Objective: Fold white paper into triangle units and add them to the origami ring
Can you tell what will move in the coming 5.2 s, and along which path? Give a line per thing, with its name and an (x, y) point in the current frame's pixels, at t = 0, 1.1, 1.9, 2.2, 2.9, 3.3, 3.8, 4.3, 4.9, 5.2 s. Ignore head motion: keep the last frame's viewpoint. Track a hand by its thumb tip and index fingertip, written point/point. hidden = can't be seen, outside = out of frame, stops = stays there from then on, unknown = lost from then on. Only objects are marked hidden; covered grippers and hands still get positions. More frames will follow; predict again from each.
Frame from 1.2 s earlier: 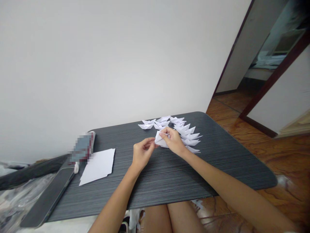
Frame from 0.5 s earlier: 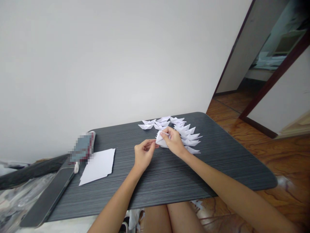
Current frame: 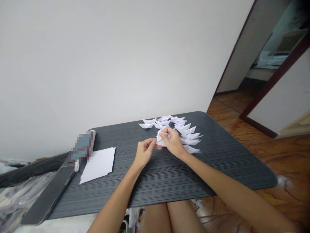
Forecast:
folded white paper piece: (162, 138) (162, 140) (163, 145) (163, 145) (161, 137) (160, 138) (161, 140) (162, 142) stops
left hand: (159, 141)/(162, 140) (161, 142)/(164, 142) (160, 141)/(162, 148) (160, 142)/(161, 148) (153, 142)/(157, 134) (155, 141)/(158, 144) (154, 140)/(154, 139) (155, 141)/(156, 142) stops
right hand: (160, 133)/(161, 136) (160, 134)/(162, 137) (158, 139)/(161, 141) (158, 141)/(160, 141) (165, 137)/(162, 136) (159, 140)/(160, 142) (164, 141)/(155, 140) (168, 141)/(161, 144) (169, 142)/(162, 147) (168, 144)/(160, 146)

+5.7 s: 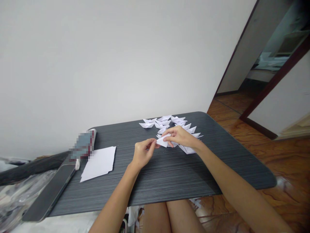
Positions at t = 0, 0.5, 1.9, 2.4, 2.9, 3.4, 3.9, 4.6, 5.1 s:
folded white paper piece: (164, 140) (163, 144) (159, 139) (155, 135) (155, 136) (156, 136) (157, 135) (159, 136) (160, 136)
left hand: (156, 143)/(159, 143) (160, 144)/(161, 146) (159, 144)/(159, 136) (152, 138)/(156, 136) (154, 139)/(154, 137) (158, 141)/(155, 136) (157, 139)/(155, 139) stops
right hand: (163, 141)/(160, 139) (160, 142)/(160, 144) (160, 140)/(155, 131) (162, 133)/(158, 134) (160, 137)/(158, 140) (158, 138)/(155, 126) (157, 138)/(154, 131) (159, 138)/(156, 131) (159, 137)/(157, 136)

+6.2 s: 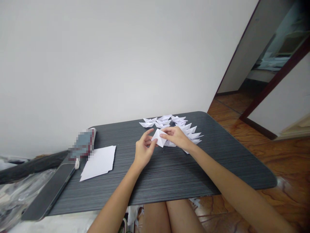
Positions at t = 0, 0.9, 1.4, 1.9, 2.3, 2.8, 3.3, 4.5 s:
folded white paper piece: (159, 138) (160, 144) (157, 141) (158, 149) (156, 145) (155, 142) (159, 132) (157, 133)
left hand: (157, 140)/(155, 131) (154, 139)/(155, 142) (151, 137)/(152, 139) (159, 141)/(160, 144) (153, 138)/(155, 141) (150, 135)/(151, 135) (155, 139)/(155, 133) (152, 136)/(150, 129)
right hand: (160, 136)/(156, 132) (157, 143)/(158, 145) (157, 145)/(159, 144) (159, 150)/(163, 150) (158, 145)/(159, 145) (157, 139)/(158, 141) (161, 131)/(162, 129) (159, 136)/(156, 132)

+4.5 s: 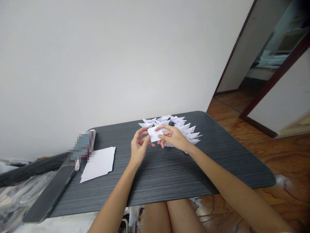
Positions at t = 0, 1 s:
left hand: (151, 137)/(148, 129) (153, 138)/(155, 132)

